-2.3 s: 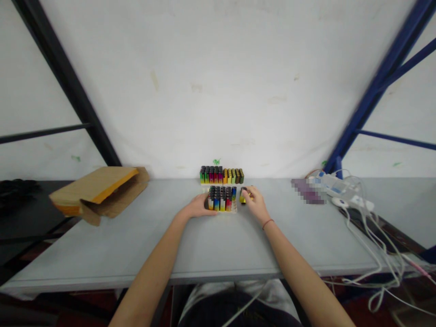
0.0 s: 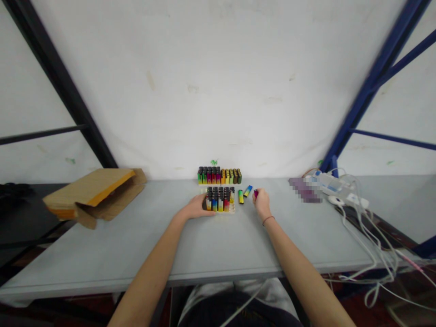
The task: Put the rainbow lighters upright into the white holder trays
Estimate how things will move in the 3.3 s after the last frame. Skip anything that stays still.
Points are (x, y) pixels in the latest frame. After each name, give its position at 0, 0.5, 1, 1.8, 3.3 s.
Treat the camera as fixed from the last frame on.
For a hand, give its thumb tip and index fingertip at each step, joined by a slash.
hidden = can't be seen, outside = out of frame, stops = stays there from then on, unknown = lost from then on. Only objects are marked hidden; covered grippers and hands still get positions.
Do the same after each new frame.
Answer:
magenta and yellow lighter: hidden hidden hidden (242, 192) (232, 195)

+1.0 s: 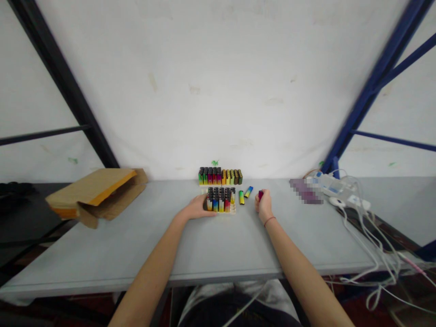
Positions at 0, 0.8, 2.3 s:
magenta and yellow lighter: hidden (243, 193) (233, 196)

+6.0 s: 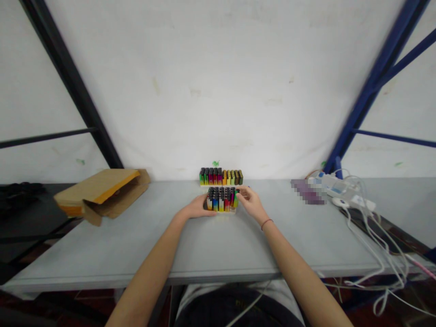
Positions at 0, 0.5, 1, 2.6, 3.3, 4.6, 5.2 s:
blue and yellow lighter: (248, 189) (248, 189) (248, 189) (248, 189) (257, 194) hidden (234, 204)
right hand: (237, 194)/(236, 190) (236, 196)/(233, 193) (236, 197)/(234, 194) (248, 187)/(243, 190) (256, 189)/(256, 197) unknown

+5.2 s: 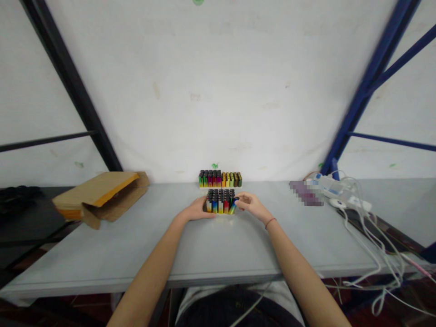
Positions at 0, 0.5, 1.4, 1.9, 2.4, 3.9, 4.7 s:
white holder tray for rainbow lighters: (220, 204) (221, 205) (184, 193) (187, 182) hidden (189, 182) (189, 182)
left hand: (216, 217)/(216, 198) (216, 217)/(217, 198) (182, 204)/(176, 195) (184, 192)/(177, 188) unknown
right hand: (234, 203)/(235, 200) (235, 200)/(236, 198) (243, 204)/(241, 205) (242, 205)/(240, 207) (242, 204)/(242, 203) stops

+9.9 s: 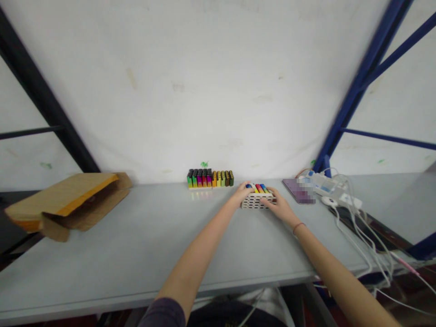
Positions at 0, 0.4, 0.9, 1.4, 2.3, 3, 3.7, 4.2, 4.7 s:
white holder tray for rainbow lighters: (256, 200) (256, 201) (258, 203) (261, 206) (262, 207) (264, 210) stops
bunch of rainbow lighters: (258, 188) (258, 189) (258, 191) (259, 193) (257, 191) (256, 193) (256, 197) (254, 203) (253, 204)
right hand: (261, 200)/(264, 188) (263, 198)/(264, 189) (266, 201)/(265, 189) (270, 203)/(267, 192) (273, 204)/(267, 201) (275, 208)/(271, 206) (266, 184)/(258, 181) (258, 183)/(257, 184) (252, 181)/(255, 186)

